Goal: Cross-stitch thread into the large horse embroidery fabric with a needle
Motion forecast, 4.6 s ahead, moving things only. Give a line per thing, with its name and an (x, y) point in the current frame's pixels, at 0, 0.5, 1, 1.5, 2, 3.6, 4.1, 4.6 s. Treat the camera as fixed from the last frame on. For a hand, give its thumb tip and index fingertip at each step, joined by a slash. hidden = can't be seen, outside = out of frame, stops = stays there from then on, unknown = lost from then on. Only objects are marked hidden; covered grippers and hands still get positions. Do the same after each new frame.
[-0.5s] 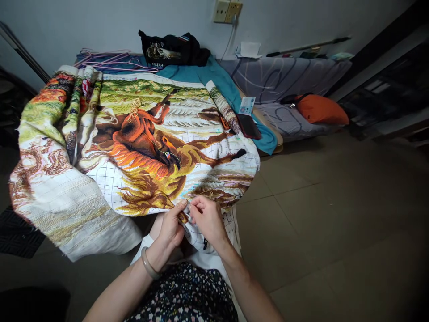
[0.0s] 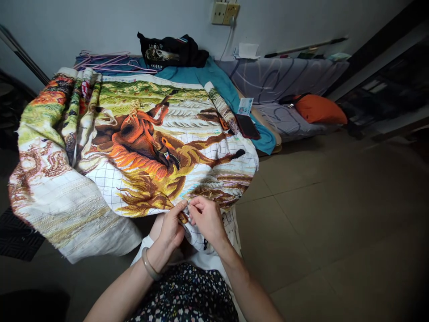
smartphone: (247, 127) (247, 127) (247, 127) (247, 127) (247, 127) (255, 104) (257, 103) (254, 106)
right hand: (190, 205)/(189, 209) (192, 204)/(190, 201) (193, 208)/(191, 199) (195, 199)/(191, 199) (188, 203)/(185, 207) (243, 118)/(267, 105) (244, 117)/(269, 105) (244, 120)/(265, 109)

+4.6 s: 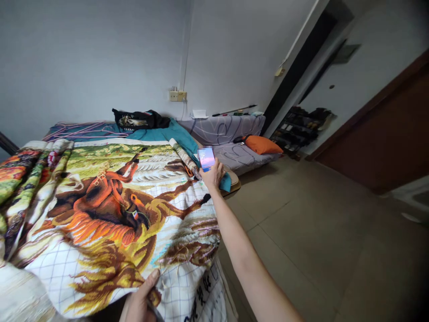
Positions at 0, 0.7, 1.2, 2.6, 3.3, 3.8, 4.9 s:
needle with thread: hidden (162, 260) (180, 239) (162, 271) (160, 277) (159, 264) (162, 270)
smartphone: (207, 158) (201, 178) stops
right hand: (203, 168)/(216, 159) (166, 259)/(161, 258) (190, 225)/(188, 230) (168, 275)/(161, 280) (162, 278)/(162, 285) (161, 267)/(160, 261) (169, 272)/(163, 273)

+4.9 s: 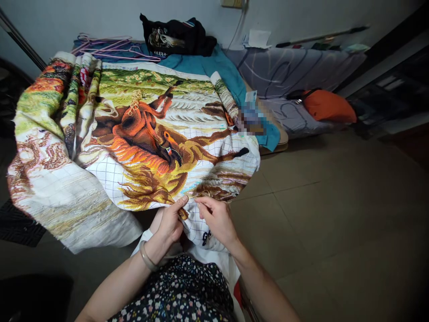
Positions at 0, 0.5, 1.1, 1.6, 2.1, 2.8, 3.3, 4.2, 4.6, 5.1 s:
needle with thread: (193, 199) (192, 200) (191, 203) (189, 203) (192, 196) (227, 189) (193, 199) (192, 202) (191, 203) (191, 193)
right hand: (199, 203)/(193, 202) (199, 202)/(190, 202) (194, 205)/(192, 210) (192, 205)/(190, 208) (194, 199)/(191, 194) (234, 185)/(233, 190) (200, 203)/(192, 201) (196, 205)/(193, 208) (194, 204)/(192, 208) (194, 195)/(190, 196)

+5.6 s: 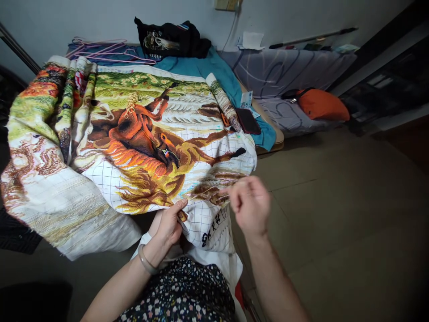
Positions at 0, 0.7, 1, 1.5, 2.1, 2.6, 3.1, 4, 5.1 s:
needle with thread: (232, 187) (192, 201) (192, 201) (190, 205) (190, 204) (189, 196) (244, 184) (193, 201) (191, 203)
right hand: (245, 182)/(243, 189) (197, 204)/(190, 204) (196, 204)/(191, 208) (193, 206)/(191, 211) (192, 205)/(191, 209) (192, 198)/(189, 201) (257, 181)/(256, 185) (199, 204)/(191, 204) (194, 204)/(193, 204)

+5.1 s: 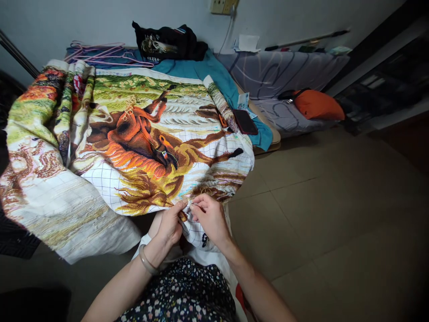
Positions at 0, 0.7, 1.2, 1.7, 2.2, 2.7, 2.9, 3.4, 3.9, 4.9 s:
needle with thread: (190, 204) (282, 178) (193, 201) (192, 204) (189, 206) (189, 199) (194, 197) (213, 196) (192, 203) (190, 207)
right hand: (193, 205)/(192, 205) (281, 176)/(279, 183) (198, 205)/(192, 205) (194, 207)/(191, 210) (192, 207)/(189, 210) (192, 201)/(190, 199) (202, 192)/(202, 196) (216, 197)/(215, 199) (197, 207)/(190, 205) (194, 208)/(190, 210)

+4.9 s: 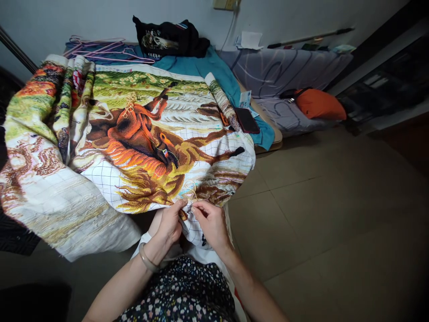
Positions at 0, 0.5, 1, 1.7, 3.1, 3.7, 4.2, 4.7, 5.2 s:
needle with thread: (190, 206) (190, 204) (232, 186) (192, 202) (188, 198) (217, 195) (191, 202) (190, 201) (189, 205)
right hand: (194, 207)/(190, 208) (193, 204)/(191, 205) (240, 183)/(238, 186) (198, 205)/(192, 204) (191, 201)/(187, 199) (221, 194)/(219, 196) (197, 205)/(189, 201) (196, 204)/(189, 205) (193, 207)/(189, 208)

